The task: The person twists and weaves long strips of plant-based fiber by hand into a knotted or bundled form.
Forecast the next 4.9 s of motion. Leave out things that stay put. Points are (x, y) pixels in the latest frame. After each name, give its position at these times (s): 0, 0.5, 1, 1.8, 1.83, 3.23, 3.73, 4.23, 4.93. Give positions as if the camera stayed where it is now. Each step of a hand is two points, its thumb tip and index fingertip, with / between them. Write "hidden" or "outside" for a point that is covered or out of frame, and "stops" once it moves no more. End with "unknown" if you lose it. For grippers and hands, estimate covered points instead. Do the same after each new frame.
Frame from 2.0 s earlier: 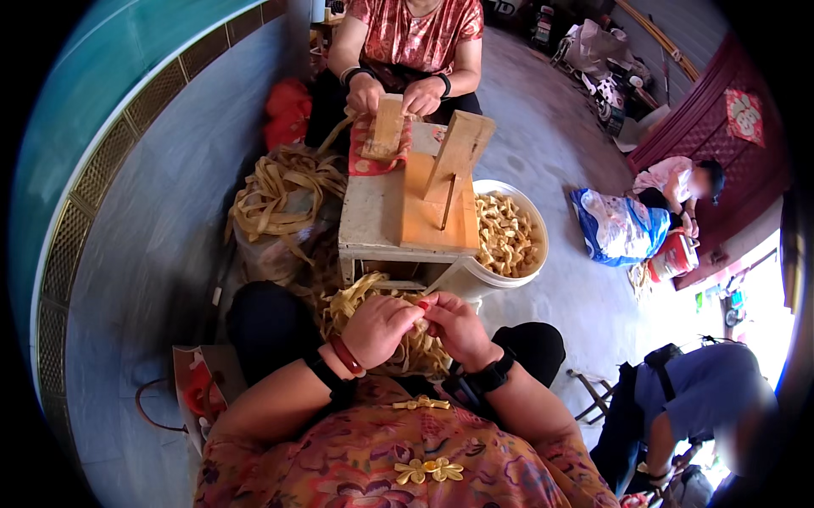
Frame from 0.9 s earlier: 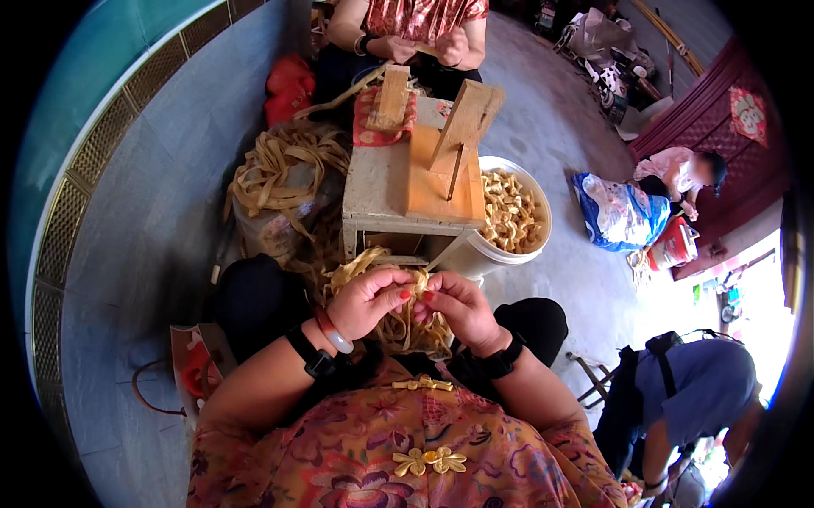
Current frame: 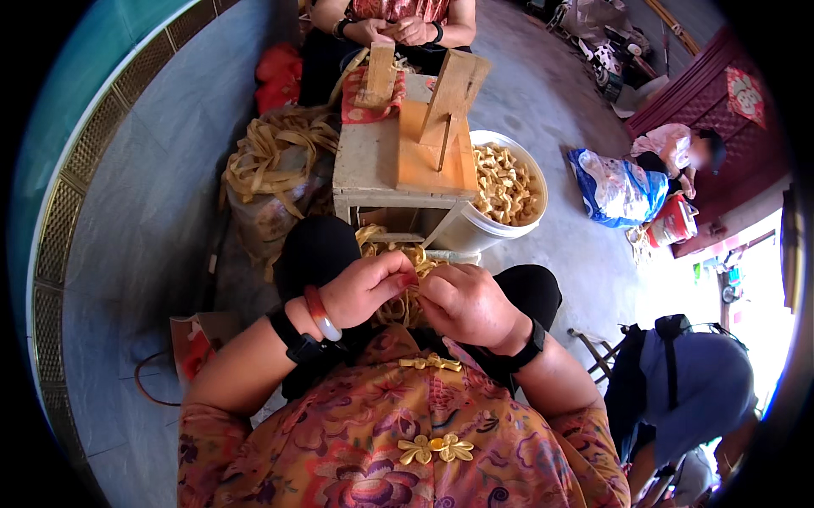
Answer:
tan fiber strip: (415, 287) (449, 311) (435, 285) (448, 193) (449, 188) (459, 288) (412, 254) (434, 281) (429, 307)
left hand: (411, 282)/(412, 283) (430, 312)/(418, 300) (419, 295)/(406, 286) (432, 191)/(430, 186) (432, 182)/(430, 177) (456, 305)/(450, 300) (409, 235)/(432, 238) (426, 286)/(419, 289) (425, 307)/(414, 322)
right hand: (431, 302)/(430, 291) (467, 324)/(470, 317) (455, 295)/(460, 283) (469, 205)/(470, 194) (470, 194)/(471, 184) (464, 287)/(467, 301) (479, 230)/(483, 218) (443, 288)/(448, 274) (439, 303)/(439, 300)

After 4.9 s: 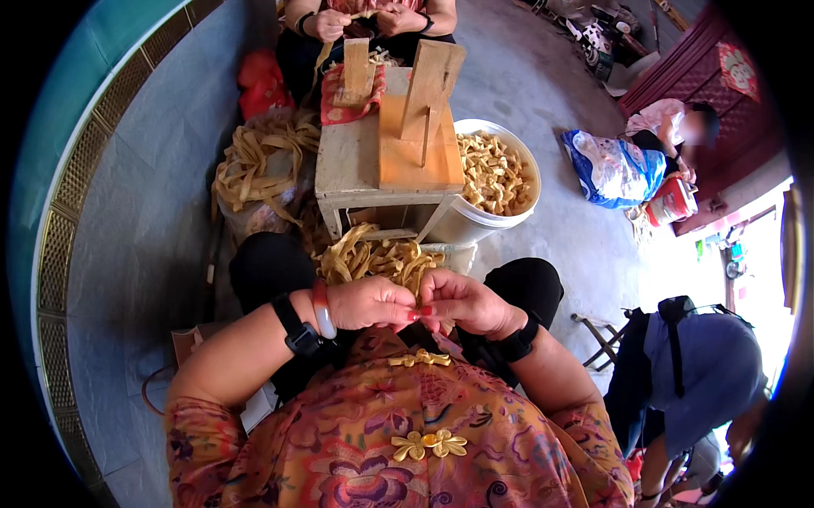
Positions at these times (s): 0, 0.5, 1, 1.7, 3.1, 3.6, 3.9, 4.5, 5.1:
long tan fiber strip: hidden hidden hidden hidden (368, 256) (365, 157) (400, 260) (406, 260) (401, 271)
left hand: (414, 310)/(405, 325) (410, 309)/(402, 316) (381, 272)/(377, 279) (388, 286)/(382, 285) (368, 257)/(366, 247) (277, 158)/(315, 131) (379, 262)/(398, 220) (387, 268)/(385, 281) (399, 278)/(407, 273)
right hand: (428, 304)/(428, 301) (417, 313)/(423, 306) (488, 202)/(505, 178) (475, 212)/(474, 189) (384, 278)/(376, 270) (477, 218)/(468, 200) (447, 266)/(437, 254) (440, 260)/(428, 238) (409, 288)/(408, 276)

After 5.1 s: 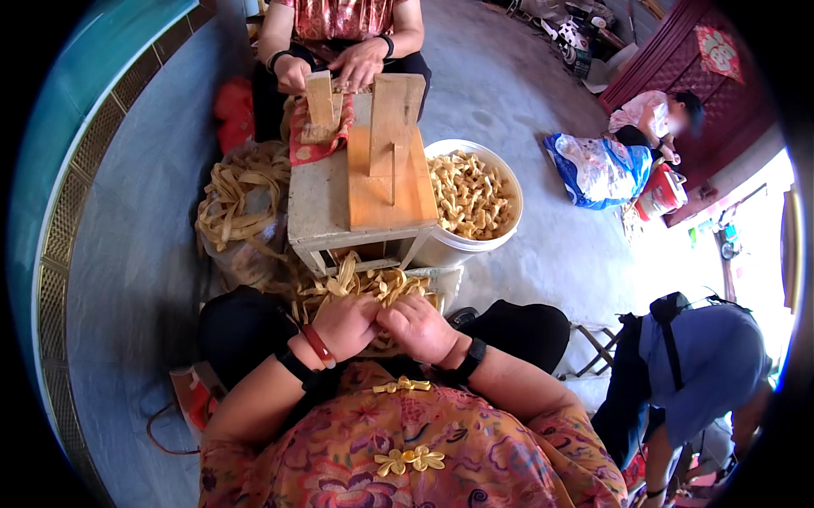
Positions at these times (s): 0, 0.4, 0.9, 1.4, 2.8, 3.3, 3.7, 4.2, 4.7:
long tan fiber strip: (379, 311) (396, 316) (389, 304) (384, 301) (388, 190) (392, 289) (374, 276) (395, 302) (391, 289)
left hand: (378, 318)/(386, 312) (387, 319)/(395, 301) (378, 307)/(380, 302) (376, 297)/(382, 292) (369, 194)/(362, 193) (388, 293)/(389, 291) (369, 284)/(378, 277) (398, 323)/(402, 305) (393, 299)/(393, 285)
right hand: (387, 328)/(385, 318) (398, 297)/(395, 299) (393, 300)/(390, 289) (386, 305)/(388, 307) (422, 191)/(419, 184) (410, 289)/(404, 280) (392, 325)/(384, 313) (404, 297)/(404, 295) (404, 303)/(399, 281)

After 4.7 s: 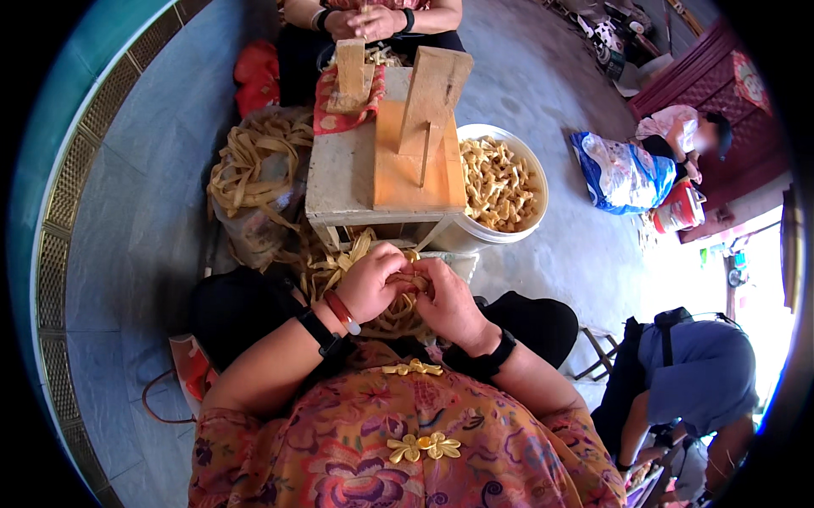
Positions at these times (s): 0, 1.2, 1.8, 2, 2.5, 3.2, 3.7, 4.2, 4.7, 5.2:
long tan fiber strip: (411, 273) (406, 284) (424, 211) (420, 169) (415, 278) (403, 313) (407, 283) (405, 281) (394, 288) (395, 275)
left hand: (411, 284)/(412, 269) (399, 271)/(410, 264) (403, 207)/(398, 210) (402, 171)/(396, 173) (414, 287)/(416, 282) (407, 310)/(414, 305) (405, 291)/(409, 278) (396, 289)/(400, 280) (383, 267)/(391, 271) (383, 269)/(387, 265)
right hand: (422, 290)/(420, 266) (410, 307)/(414, 295) (453, 213)/(453, 205) (446, 179)/(449, 173) (435, 289)/(426, 271) (417, 305)/(417, 296) (417, 289)/(411, 274) (413, 290)/(411, 279) (403, 301)/(409, 303) (410, 308)/(413, 302)

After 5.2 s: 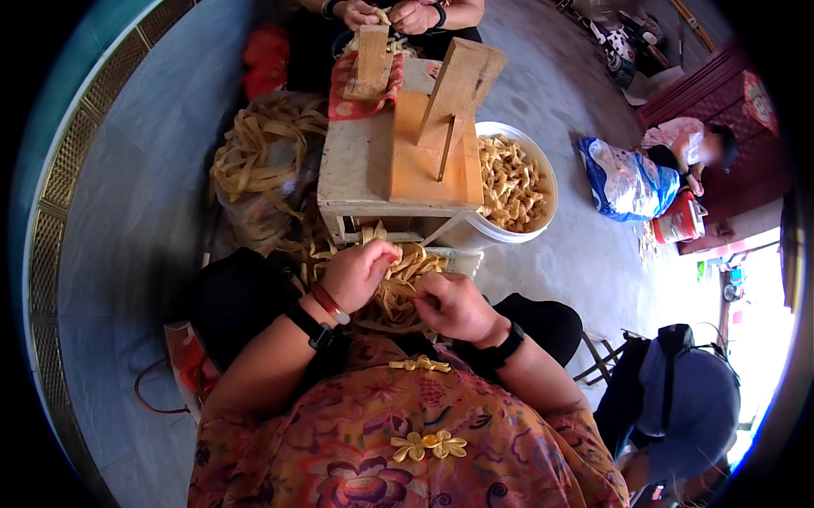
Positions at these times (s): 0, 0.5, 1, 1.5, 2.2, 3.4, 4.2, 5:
long tan fiber strip: (404, 269) (477, 232) (425, 171) (402, 276) (439, 253) (416, 267) (421, 276) (425, 158)
left hand: (392, 263)/(396, 259) (452, 229)/(438, 230) (411, 161)/(403, 167) (402, 274)/(412, 273) (424, 286)/(457, 255) (409, 274)/(416, 266) (405, 263)/(412, 260) (408, 157)/(395, 168)
right hand: (419, 304)/(423, 298) (510, 241)/(513, 236) (476, 171)/(476, 164) (427, 291)/(424, 274) (438, 340)/(427, 329) (426, 280)/(428, 269) (427, 298)/(431, 286) (463, 170)/(462, 165)

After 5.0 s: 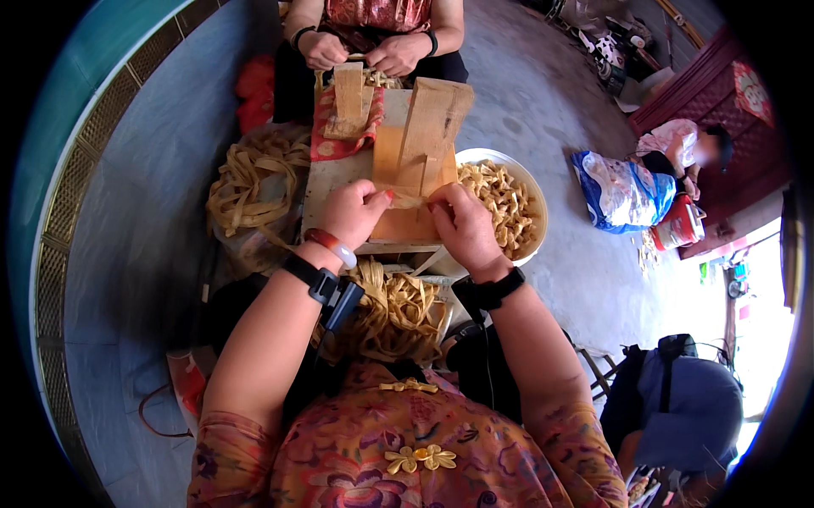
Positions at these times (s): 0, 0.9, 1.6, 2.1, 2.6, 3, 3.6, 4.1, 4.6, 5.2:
long tan fiber strip: (407, 197) (395, 312) (423, 338) (345, 234) (305, 375) (410, 347) (408, 311) (401, 340) (398, 317) (401, 311)
left hand: (390, 197)/(379, 208) (365, 335)/(367, 326) (382, 348)/(387, 346) (107, 148)/(155, 133) (157, 294)/(153, 246) (398, 345)/(410, 324) (380, 322)/(386, 325) (398, 342)/(406, 336) (398, 322)/(399, 305) (393, 308)/(397, 305)
right hand: (445, 207)/(444, 202) (449, 328)/(436, 307) (484, 396)/(479, 365) (584, 338)/(581, 318) (545, 339)/(539, 322) (425, 350)/(419, 336) (441, 326)/(435, 308) (409, 339)/(407, 332) (407, 326)/(405, 310) (403, 322)/(402, 323)

